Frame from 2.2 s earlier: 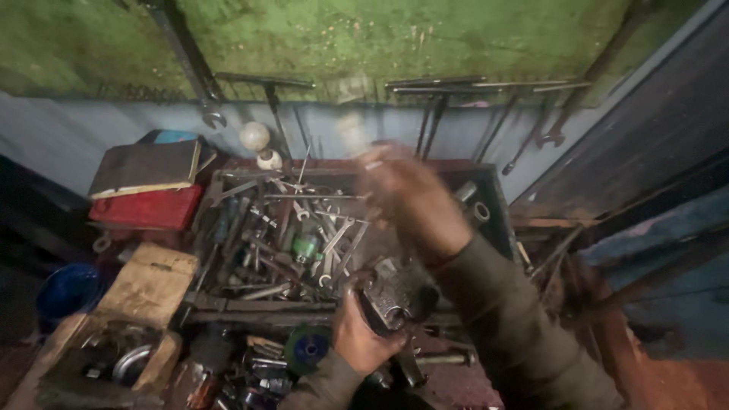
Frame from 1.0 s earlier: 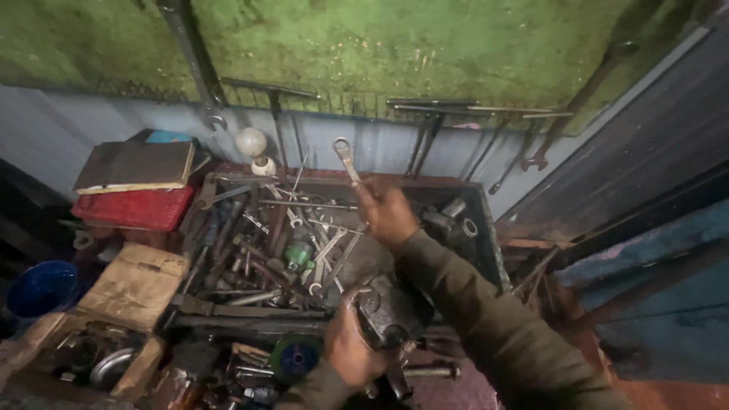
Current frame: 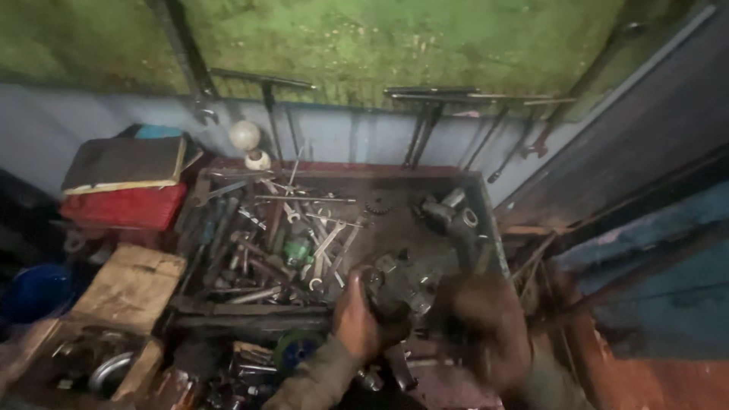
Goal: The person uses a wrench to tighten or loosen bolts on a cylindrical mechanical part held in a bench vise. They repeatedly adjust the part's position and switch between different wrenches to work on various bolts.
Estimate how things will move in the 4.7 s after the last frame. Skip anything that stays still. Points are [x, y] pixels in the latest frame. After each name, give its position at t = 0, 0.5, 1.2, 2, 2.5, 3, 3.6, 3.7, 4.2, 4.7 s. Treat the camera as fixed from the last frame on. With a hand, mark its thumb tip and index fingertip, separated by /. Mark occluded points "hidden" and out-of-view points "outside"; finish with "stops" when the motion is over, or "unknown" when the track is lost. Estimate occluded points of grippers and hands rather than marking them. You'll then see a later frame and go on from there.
silver ring wrench: [462, 300] [496, 338] [502, 316] stops
grey cylindrical pump housing: [401, 290] [410, 291] [407, 308] [388, 305] [386, 305] [394, 321] stops
long dark bolt: hidden [389, 272] [389, 272] [389, 272] [403, 277] [418, 282] stops
dark hex-head bolt: hidden [375, 283] hidden hidden hidden [359, 308] stops
left hand: [394, 301]/[370, 268] [413, 326]/[377, 273] [417, 337]/[375, 282] [406, 333]/[371, 276] [380, 313]/[367, 276] [379, 310]/[371, 292] [389, 307]/[372, 285] [386, 313]/[373, 287] [388, 308]/[373, 285] [387, 306]/[368, 297]
right hand: [423, 293]/[420, 293] [428, 292]/[433, 291] [411, 278]/[420, 265] [405, 273]/[403, 259] [407, 272]/[403, 265] [401, 284]/[414, 266] [404, 285]/[412, 273] [402, 285]/[418, 273] stops

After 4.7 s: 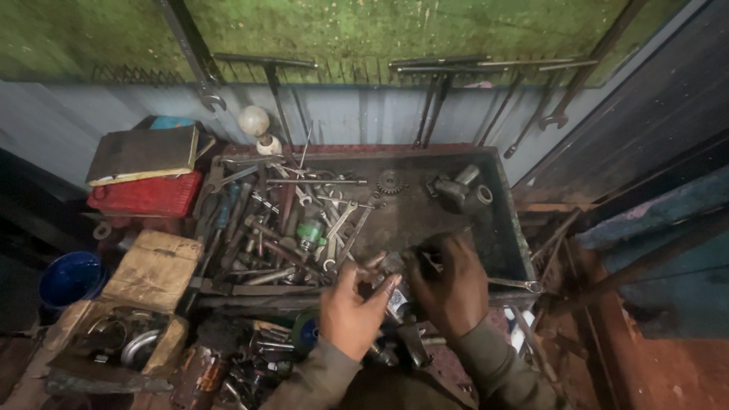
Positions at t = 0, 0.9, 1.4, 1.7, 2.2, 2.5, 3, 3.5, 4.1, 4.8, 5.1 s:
left hand: [394, 280]/[375, 272] [378, 291]/[376, 264] [387, 288]/[374, 269] [379, 296]/[376, 268] [381, 296]/[375, 269] [387, 295]/[372, 271] [383, 296]/[372, 270] [384, 297]/[376, 277] [388, 291]/[378, 267] [384, 298]/[374, 276] [390, 297]/[370, 272]
right hand: [410, 257]/[422, 250] [408, 262]/[422, 248] [406, 266]/[415, 253] [405, 270]/[419, 251] [408, 267]/[423, 250] [404, 274]/[419, 253] [401, 270]/[419, 249] [401, 271]/[418, 255] [406, 265]/[421, 245] [406, 268]/[422, 258] [406, 275]/[414, 248]

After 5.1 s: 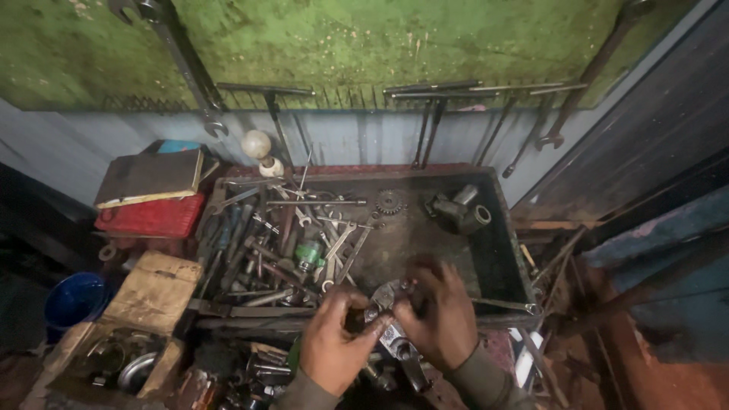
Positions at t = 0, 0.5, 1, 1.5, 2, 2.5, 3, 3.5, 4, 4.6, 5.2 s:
long dark bolt: [417, 295] [412, 289] [412, 289] [411, 290] [411, 284] [409, 276] [407, 279] stops
dark hex-head bolt: [362, 317] [360, 313] [361, 311] [362, 312] [367, 306] [367, 298] [357, 304] [357, 303] [358, 304] stops
left hand: [383, 318]/[364, 293] [384, 315]/[363, 290] [382, 313]/[370, 287] [376, 319]/[369, 287] [379, 312]/[373, 285] [380, 307]/[374, 280] [379, 306]/[364, 285] [379, 300]/[362, 283] [377, 305]/[364, 284] [375, 308]/[362, 286] [380, 308]/[371, 298]
right hand: [399, 297]/[406, 269] [398, 294]/[412, 271] [399, 296]/[407, 272] [400, 297]/[409, 274] [399, 289]/[409, 264] [398, 276]/[425, 250] [395, 282]/[405, 264] [395, 285]/[403, 259] [396, 286]/[403, 263] [392, 280]/[405, 270] [397, 288]/[404, 270]

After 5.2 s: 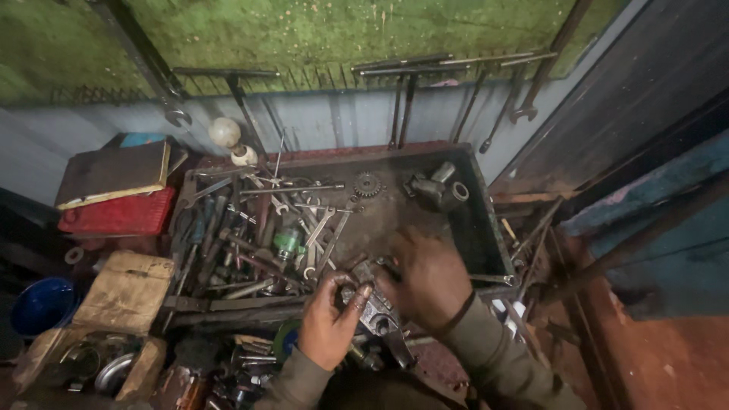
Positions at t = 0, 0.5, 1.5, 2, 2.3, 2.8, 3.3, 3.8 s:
long dark bolt: [387, 264] hidden hidden hidden hidden hidden [440, 212] [437, 239]
right hand: [381, 273]/[387, 255] [383, 272]/[379, 250] [395, 274]/[373, 255] [384, 275]/[379, 249] [389, 269]/[379, 253] [392, 271]/[380, 249] [457, 194]/[451, 184] [460, 218]/[462, 209]

